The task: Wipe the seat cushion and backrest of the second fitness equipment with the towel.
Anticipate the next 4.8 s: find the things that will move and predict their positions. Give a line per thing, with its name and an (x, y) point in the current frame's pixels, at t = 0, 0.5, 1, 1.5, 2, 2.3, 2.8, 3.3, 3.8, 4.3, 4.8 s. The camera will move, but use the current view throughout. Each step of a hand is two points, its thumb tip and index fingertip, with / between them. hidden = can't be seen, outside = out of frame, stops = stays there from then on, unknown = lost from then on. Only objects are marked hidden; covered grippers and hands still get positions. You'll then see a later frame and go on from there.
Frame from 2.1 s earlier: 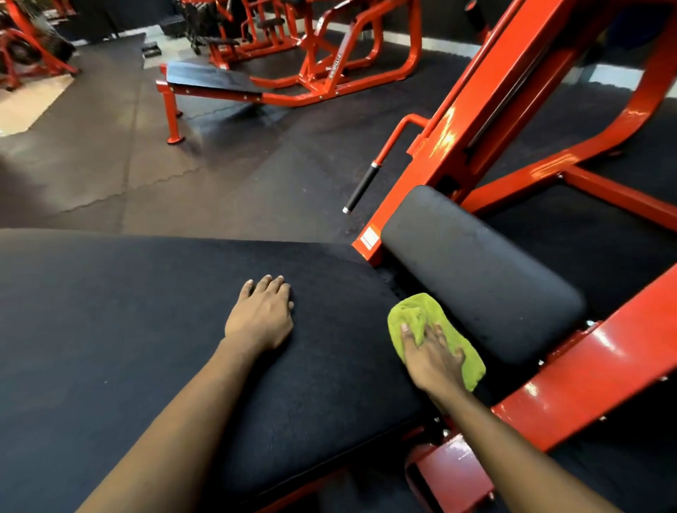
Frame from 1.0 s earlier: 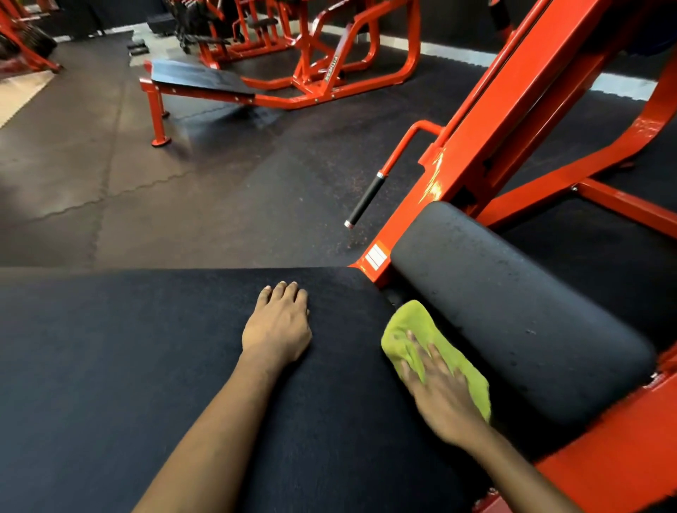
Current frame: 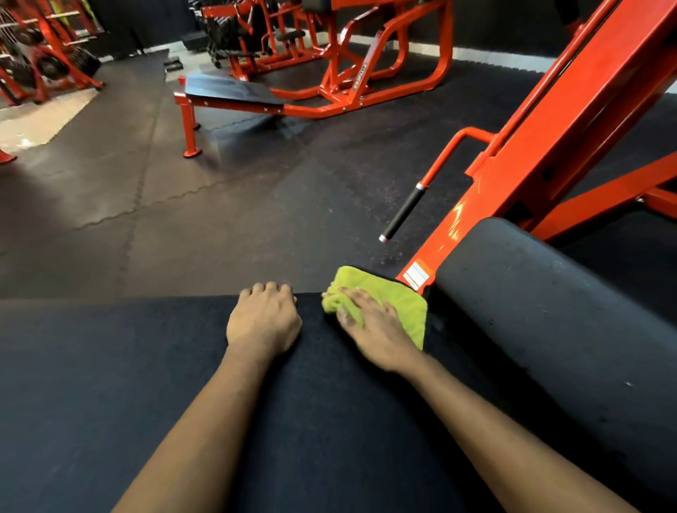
green microfiber towel: (381, 301) (401, 296) (399, 296) (489, 392) (422, 313) (390, 342) (361, 300) (378, 287) (387, 288) (333, 282) (253, 282)
left hand: (290, 294)/(284, 297) (287, 295)/(284, 298) (288, 295)/(283, 297) (289, 298)/(282, 296) (286, 300)/(281, 299) (279, 301)/(279, 301) (266, 286)/(253, 300) (264, 283)/(252, 299) (262, 283)/(250, 301) (223, 282)/(219, 293) (121, 294)/(124, 307)
right hand: (341, 310)/(344, 287) (367, 290)/(374, 282) (378, 286)/(382, 282) (466, 416)/(469, 374) (378, 299)/(392, 285) (358, 376)/(347, 332) (324, 323)/(316, 291) (349, 282)/(352, 293) (370, 282)/(378, 296) (331, 280)/(350, 303) (224, 280)/(241, 298)

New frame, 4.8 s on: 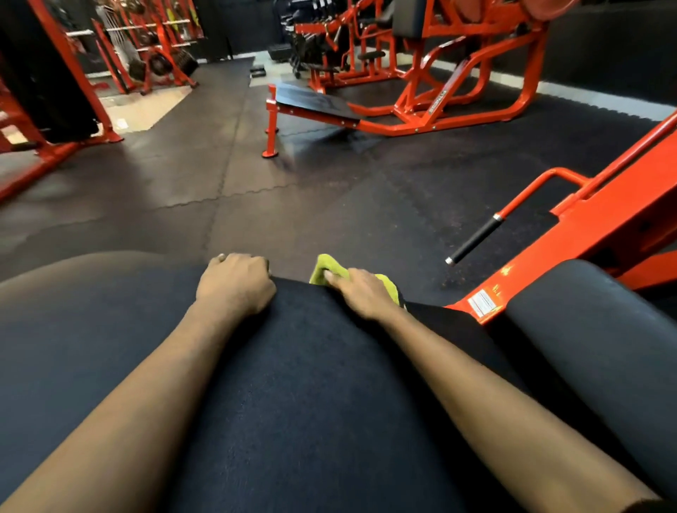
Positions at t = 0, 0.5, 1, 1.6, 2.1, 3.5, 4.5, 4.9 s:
green microfiber towel: (351, 280) (346, 276) (336, 276) (283, 261) (242, 247) (19, 255) hidden hidden
left hand: (260, 271)/(258, 282) (231, 261)/(226, 268) (202, 257)/(200, 262) (93, 266)/(122, 253) (1, 290)/(17, 294) outside unknown
right hand: (329, 275)/(338, 293) (313, 271)/(323, 274) (327, 286)/(337, 293) (268, 264)/(281, 279) (233, 250)/(245, 272) outside/(19, 276) unknown

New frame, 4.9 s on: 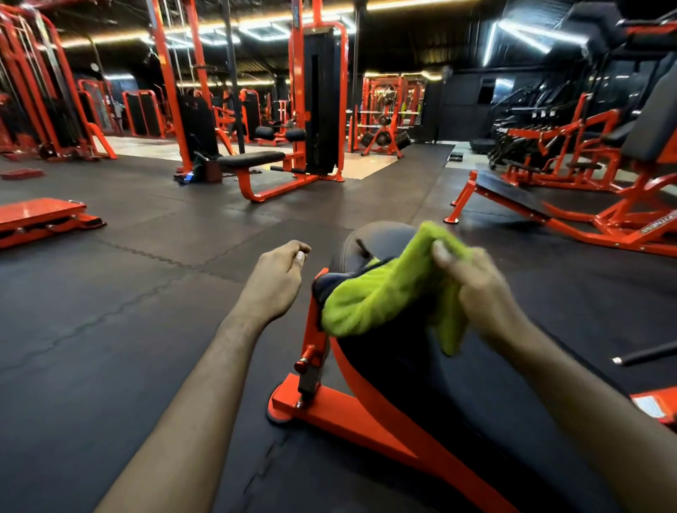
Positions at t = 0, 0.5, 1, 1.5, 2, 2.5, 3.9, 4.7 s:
green microfiber towel: (394, 286) (368, 280) (380, 291) (401, 314) (430, 357) (448, 385) (592, 506) outside
left hand: (297, 252)/(309, 250) (298, 229)/(310, 231) (339, 232)/(354, 237) (348, 245)/(354, 238) (346, 245)/(348, 238) (353, 248)/(352, 238) (453, 345)/(440, 333) (543, 432)/(539, 405)
right hand: (443, 233)/(425, 252) (340, 304)/(332, 274) (328, 323)/(329, 304) (338, 343)/(344, 275) (404, 402)/(381, 341) (363, 368)/(386, 318) (526, 433)/(538, 429) (620, 512)/(630, 507)

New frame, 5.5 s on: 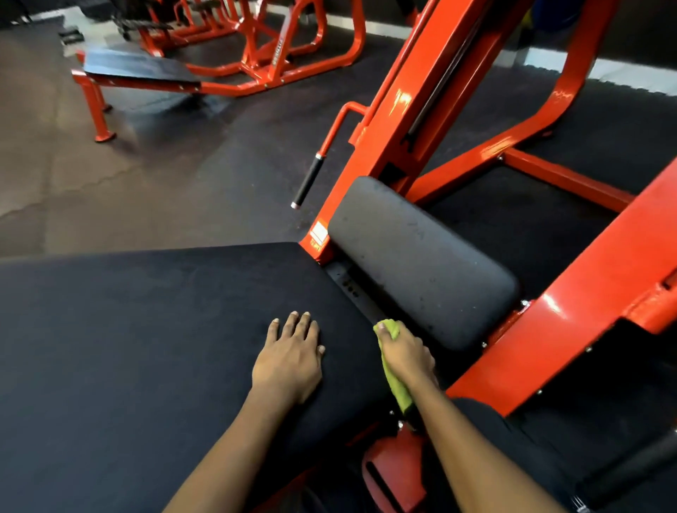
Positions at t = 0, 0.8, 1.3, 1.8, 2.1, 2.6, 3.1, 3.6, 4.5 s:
green microfiber towel: (394, 364) (383, 341) (343, 298) (312, 265) (331, 285) (317, 273) (281, 287) (265, 267) (237, 389)
left hand: (320, 340)/(313, 313) (318, 316)/(311, 295) (291, 261)/(285, 251) (272, 243)/(268, 246) (270, 245)/(268, 246) (266, 249)/(265, 245) (181, 271)/(191, 256) (62, 315)/(80, 282) (171, 405)/(184, 333)
right hand: (381, 323)/(390, 332) (357, 314)/(360, 317) (330, 279)/(335, 282) (300, 241)/(308, 247) (315, 257)/(320, 261) (306, 256)/(311, 253) (246, 319)/(246, 295) (224, 257)/(241, 250) (238, 344)/(224, 350)

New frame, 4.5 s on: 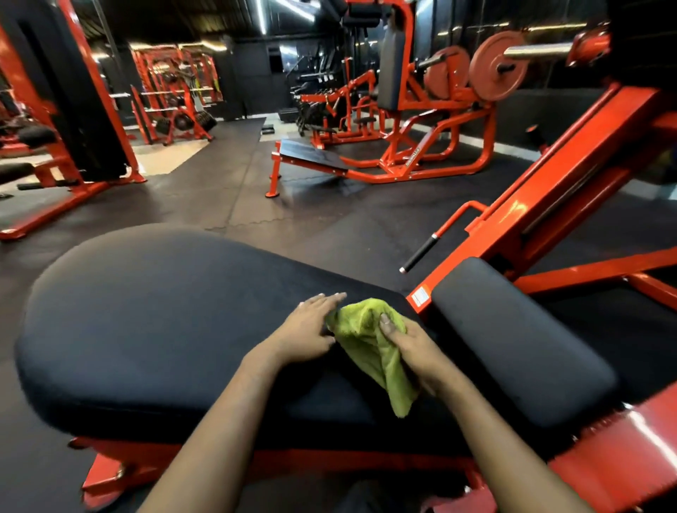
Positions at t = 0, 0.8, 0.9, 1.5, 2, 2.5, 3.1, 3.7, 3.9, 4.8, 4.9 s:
green microfiber towel: (372, 347) (444, 320) (449, 323) (496, 303) (466, 280) (475, 282) (489, 275) (482, 268) (483, 277) (479, 317) (485, 318)
left hand: (334, 340)/(345, 306) (421, 321)/(411, 305) (433, 325)/(409, 307) (484, 297)/(473, 287) (450, 245)/(424, 233) (401, 197)/(403, 197) (400, 209)/(391, 217) (377, 198)/(369, 206) (369, 193)/(351, 201) (416, 237)/(402, 234) (458, 250)/(445, 244)
right hand: (384, 316)/(369, 322) (487, 283)/(485, 282) (485, 276)/(480, 278) (522, 267)/(522, 256) (538, 272)/(540, 272) (542, 276)/(573, 296) (585, 262)/(599, 278) (602, 280)/(626, 274) (639, 271)/(645, 271) (561, 271)/(583, 270) (525, 270)/(543, 265)

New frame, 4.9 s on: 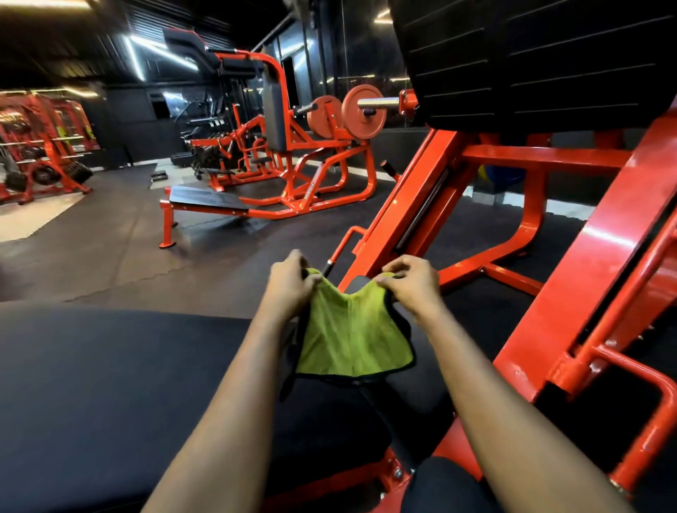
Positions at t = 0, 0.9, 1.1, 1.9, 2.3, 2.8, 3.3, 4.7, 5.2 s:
green microfiber towel: (349, 331) (395, 373) (403, 386) (425, 350) (428, 360) (426, 362) (424, 371) (429, 347) (404, 359)
left hand: (316, 276)/(305, 272) (356, 356)/(355, 346) (377, 347)/(380, 345) (449, 327)/(433, 308) (446, 336)/(430, 315) (442, 334)/(425, 316) (434, 346)/(414, 330) (453, 331)/(434, 307) (417, 341)/(400, 321)
right hand: (374, 282)/(384, 276) (443, 352)/(434, 339) (460, 398)/(454, 390) (496, 350)/(501, 345) stops

